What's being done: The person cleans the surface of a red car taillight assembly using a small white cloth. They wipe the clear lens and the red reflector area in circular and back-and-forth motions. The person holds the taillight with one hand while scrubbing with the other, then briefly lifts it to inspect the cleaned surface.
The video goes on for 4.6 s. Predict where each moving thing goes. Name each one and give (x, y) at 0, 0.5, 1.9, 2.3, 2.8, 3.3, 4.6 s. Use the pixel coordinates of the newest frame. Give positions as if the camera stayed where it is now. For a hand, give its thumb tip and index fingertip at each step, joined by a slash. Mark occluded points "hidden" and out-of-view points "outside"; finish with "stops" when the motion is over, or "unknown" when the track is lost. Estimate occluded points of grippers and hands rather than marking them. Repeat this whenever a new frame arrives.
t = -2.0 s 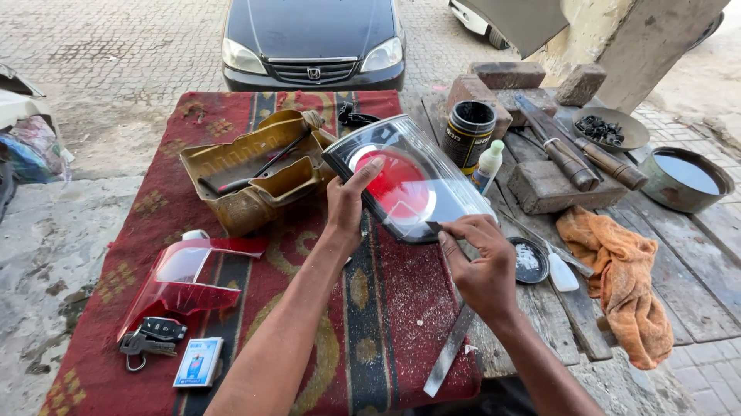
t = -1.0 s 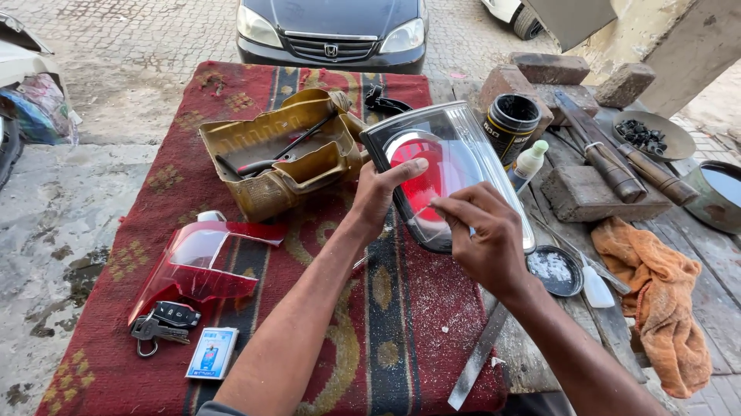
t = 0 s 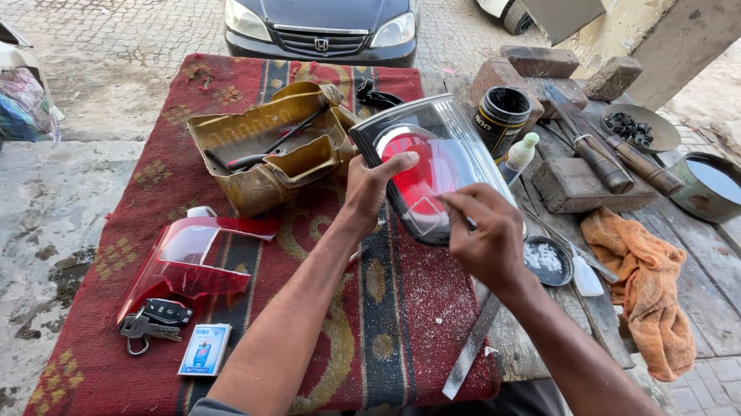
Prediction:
small thin metal scraper blade: (450, 205) (455, 213) (462, 223) (459, 226) (463, 225) (457, 227) (457, 213)
right hand: (445, 200)/(438, 203) (444, 208)/(436, 206) (457, 222)/(448, 219) (454, 226)/(445, 224) (459, 225)/(449, 222) (454, 228)/(442, 226) (451, 210)/(443, 210)

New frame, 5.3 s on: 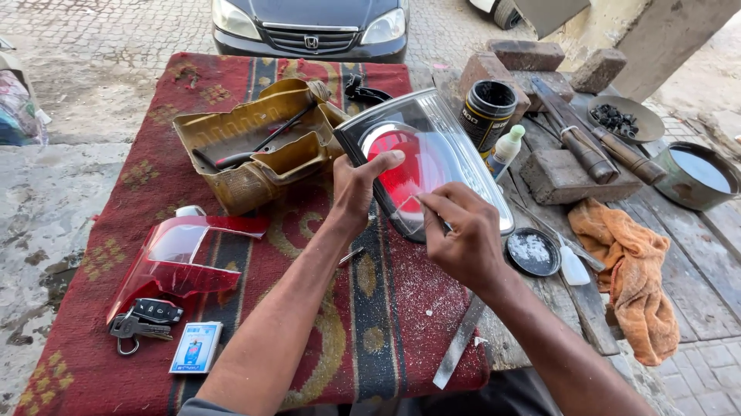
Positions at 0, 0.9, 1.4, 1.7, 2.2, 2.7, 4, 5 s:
red and clear car taillight: (421, 165) (422, 163) (420, 164) (422, 164) (418, 164) (419, 162) (437, 166) (447, 198)
small thin metal scraper blade: (427, 206) (431, 208) (436, 198) (429, 209) (446, 196) (432, 210) (438, 205) (433, 201)
left hand: (399, 152)/(387, 160) (398, 150)/(387, 160) (403, 151)/(391, 162) (398, 153)/(385, 163) (405, 147)/(392, 155) (398, 142)/(386, 150) (423, 162)/(411, 134) (417, 154)/(419, 138)
right hand: (423, 204)/(415, 204) (426, 206)/(417, 206) (431, 195)/(423, 196) (418, 204)/(408, 206) (446, 196)/(439, 192) (426, 210)/(423, 207) (437, 206)/(434, 201) (421, 200)/(414, 200)

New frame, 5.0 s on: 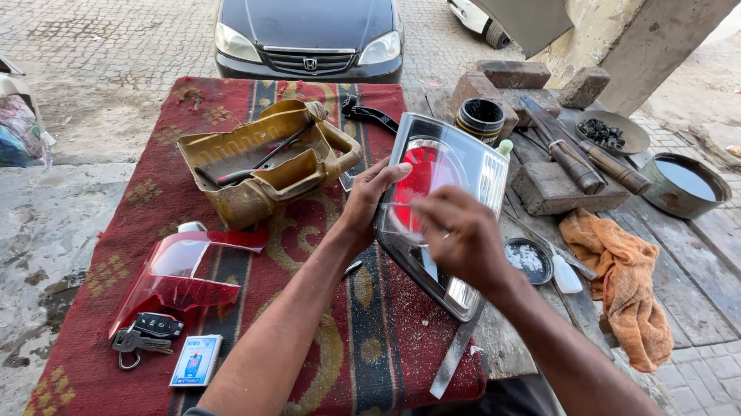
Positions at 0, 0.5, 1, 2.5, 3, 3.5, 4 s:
small thin metal scraper blade: (426, 214) (425, 205) (426, 217) (410, 218) (413, 210) (416, 207) (407, 215)

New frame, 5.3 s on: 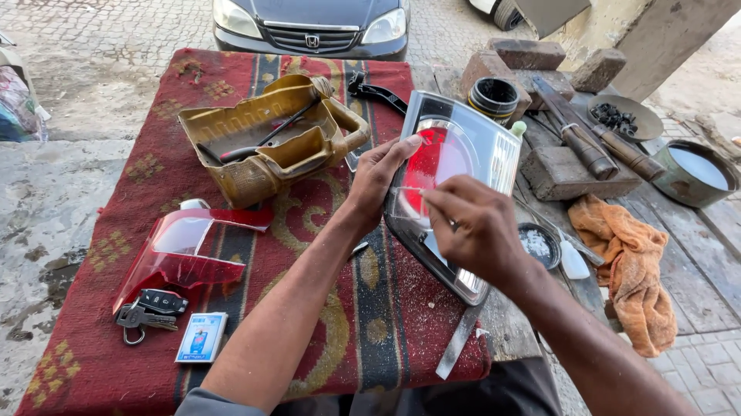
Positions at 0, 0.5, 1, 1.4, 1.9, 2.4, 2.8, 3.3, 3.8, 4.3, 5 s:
small thin metal scraper blade: (437, 208) (441, 198) (448, 201) (446, 205) (444, 198) (451, 205) (442, 221) (438, 191) (423, 197) (420, 201) (421, 205)
right hand: (427, 206)/(423, 203) (438, 197)/(430, 196) (444, 199)/(437, 199) (439, 202)/(432, 201) (444, 198)/(438, 194) (443, 206)/(437, 205) (438, 218)/(429, 211) (436, 189)/(429, 184) (416, 194)/(410, 200) (413, 201)/(401, 205) (418, 203)/(407, 205)

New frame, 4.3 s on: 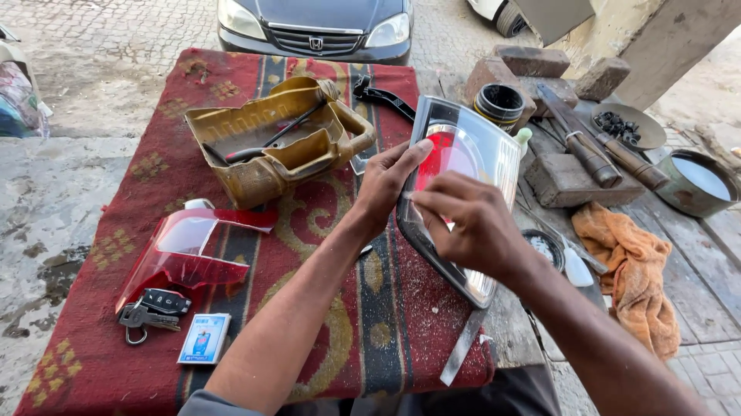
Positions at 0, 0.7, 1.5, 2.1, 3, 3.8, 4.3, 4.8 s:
small thin metal scraper blade: (426, 205) (427, 208) (452, 206) (456, 211) (456, 225) (452, 202) stops
right hand: (419, 204)/(407, 208) (424, 206)/(413, 208) (452, 204)/(443, 204) (445, 217)/(437, 211) (452, 222)/(444, 216) (448, 212)/(440, 207) (452, 203)/(443, 201) (449, 201)/(441, 198)

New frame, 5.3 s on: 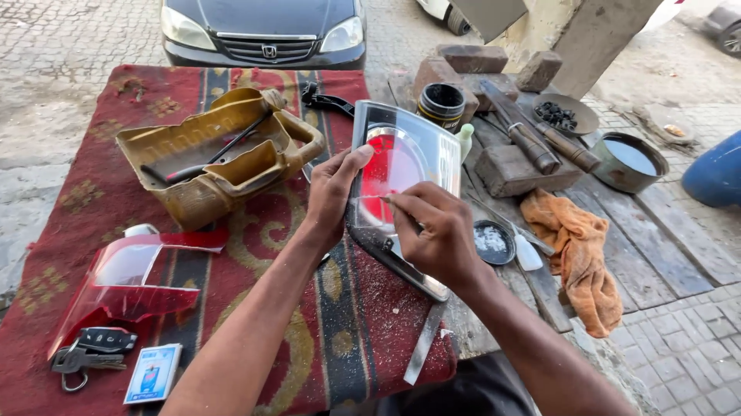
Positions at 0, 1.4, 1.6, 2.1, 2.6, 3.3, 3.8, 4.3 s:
small thin metal scraper blade: (395, 205) (411, 200) (407, 203) (407, 211) (405, 227) (402, 232) (400, 241) (397, 238)
right hand: (394, 204)/(386, 205) (406, 195)/(397, 198) (400, 202)/(392, 199) (402, 211)/(392, 211) (403, 222)/(391, 220) (398, 230)/(385, 225) (396, 240)/(385, 238) (397, 241)/(386, 235)

